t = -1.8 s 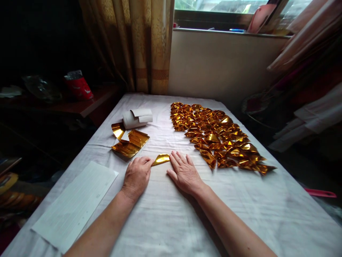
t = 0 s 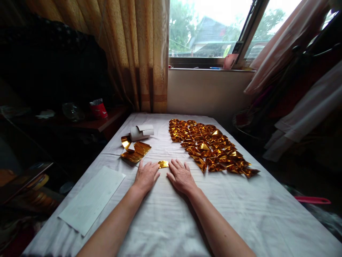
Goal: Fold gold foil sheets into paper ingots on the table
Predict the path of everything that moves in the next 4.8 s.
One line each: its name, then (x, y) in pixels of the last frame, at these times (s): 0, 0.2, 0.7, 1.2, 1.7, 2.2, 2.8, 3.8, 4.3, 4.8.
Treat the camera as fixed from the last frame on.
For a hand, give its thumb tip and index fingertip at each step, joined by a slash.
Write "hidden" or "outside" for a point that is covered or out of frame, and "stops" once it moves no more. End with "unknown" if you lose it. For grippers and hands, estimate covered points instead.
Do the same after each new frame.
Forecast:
folded gold foil ingot: (164, 164) (163, 165) (163, 160) (163, 152) (162, 153) (161, 153) (160, 153) (162, 153) (171, 144) (178, 145)
left hand: (159, 172)/(161, 167) (159, 167)/(159, 168) (158, 161)/(156, 163) (156, 153)/(156, 155) stops
right hand: (167, 173)/(167, 163) (168, 173)/(167, 164) (169, 160)/(167, 160) (168, 151)/(166, 153) (169, 151)/(167, 151) (168, 150)/(166, 152) (167, 151)/(165, 153) (169, 150)/(168, 152) (177, 143)/(177, 145) (184, 143)/(184, 146)

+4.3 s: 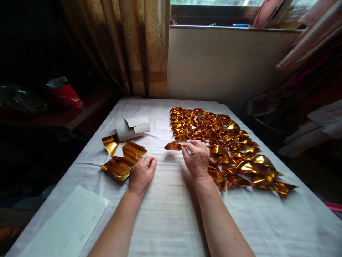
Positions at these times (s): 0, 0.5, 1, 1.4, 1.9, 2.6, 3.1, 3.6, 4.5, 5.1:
folded gold foil ingot: (174, 146) (182, 146) stops
gold foil sheet: (134, 151) (134, 151) (134, 151) (134, 151) (134, 152) (137, 153) (143, 156) (153, 156) (155, 164) (158, 166)
left hand: (155, 160)/(155, 162) (153, 160)/(155, 163) (153, 160)/(155, 163) (153, 160)/(155, 163) (142, 165)/(134, 156) (138, 165)/(139, 166) (143, 163)/(144, 163) (148, 155)/(151, 146) (163, 179)/(170, 171) (155, 163)/(153, 146)
right hand: (183, 146)/(182, 148) (191, 145)/(191, 148) (191, 142)/(190, 144) (176, 156)/(173, 155) (176, 165)/(172, 164) (177, 164)/(172, 163) (173, 163)/(171, 149) (170, 163)/(165, 162) (182, 170)/(174, 164) (175, 163)/(170, 160)

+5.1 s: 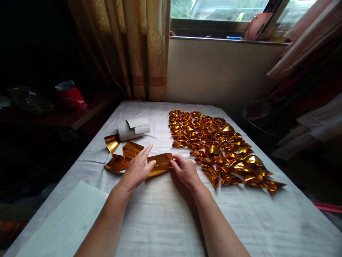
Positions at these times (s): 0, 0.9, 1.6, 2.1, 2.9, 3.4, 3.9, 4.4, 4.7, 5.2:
gold foil sheet: (157, 165) (157, 165) (159, 169) (160, 170) stops
left hand: (154, 161)/(152, 146) (154, 164)/(154, 162) (155, 166)/(155, 167) (159, 163)/(157, 160) (157, 164)/(156, 167) (157, 165)/(156, 165) (160, 169)/(158, 169) (161, 177)/(158, 171) (156, 179)/(159, 171) (149, 181)/(161, 172)
right hand: (172, 162)/(169, 159) (168, 164)/(167, 162) (169, 163)/(166, 158) (169, 161)/(169, 166) (171, 160)/(169, 164) (169, 162)/(169, 164) (170, 162)/(170, 162) (166, 169)/(167, 172) (163, 176)/(167, 172) (172, 176)/(172, 174)

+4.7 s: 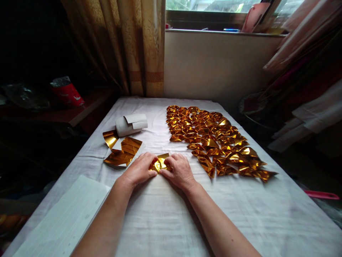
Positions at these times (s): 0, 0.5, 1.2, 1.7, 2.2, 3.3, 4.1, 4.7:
gold foil sheet: (160, 163) (159, 164) (161, 163) (161, 164) (162, 162) (162, 162) (165, 154) (165, 160)
left hand: (154, 172)/(157, 164) (147, 174)/(158, 164) (156, 170)/(156, 165) (164, 175)/(159, 166) (164, 169)/(163, 168) (167, 172)/(164, 165) (169, 156)/(166, 159) (158, 160)/(157, 147)
right hand: (161, 169)/(165, 165) (169, 168)/(170, 167) (175, 164)/(174, 165) (173, 167)/(170, 166) (176, 165)/(171, 165) (174, 168)/(168, 166) (173, 167)/(169, 166) (173, 166)/(171, 164)

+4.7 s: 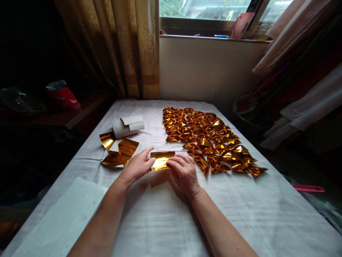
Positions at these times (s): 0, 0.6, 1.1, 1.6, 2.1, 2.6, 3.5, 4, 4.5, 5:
left hand: (154, 160)/(154, 148) (155, 173)/(155, 175) (152, 170)/(152, 171) (157, 169)/(153, 170) (158, 171)/(153, 170) (149, 172)/(149, 172) (149, 172)/(149, 171) (150, 171)/(149, 172) (151, 172)/(149, 172) (150, 169)/(146, 170)
right hand: (169, 165)/(167, 164) (168, 171)/(168, 173) (169, 166)/(170, 168) (170, 166)/(171, 168) (165, 167)/(168, 168) (171, 166)/(168, 169) (169, 169)/(167, 166) (168, 169)/(172, 157) (170, 169)/(172, 161) (174, 167)/(173, 157)

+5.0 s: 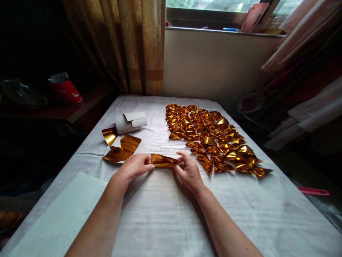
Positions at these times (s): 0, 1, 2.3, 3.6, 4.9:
gold foil sheet: (163, 161) (157, 152) (167, 158) (166, 162) (166, 161)
left hand: (152, 166)/(149, 167) (153, 151)/(153, 152) (171, 180)/(171, 170) (158, 171)/(158, 172) (168, 187)/(171, 171)
right hand: (176, 164)/(176, 154) (181, 161)/(181, 148) (178, 155)/(178, 158) (178, 169)/(177, 170) (178, 166)/(178, 164)

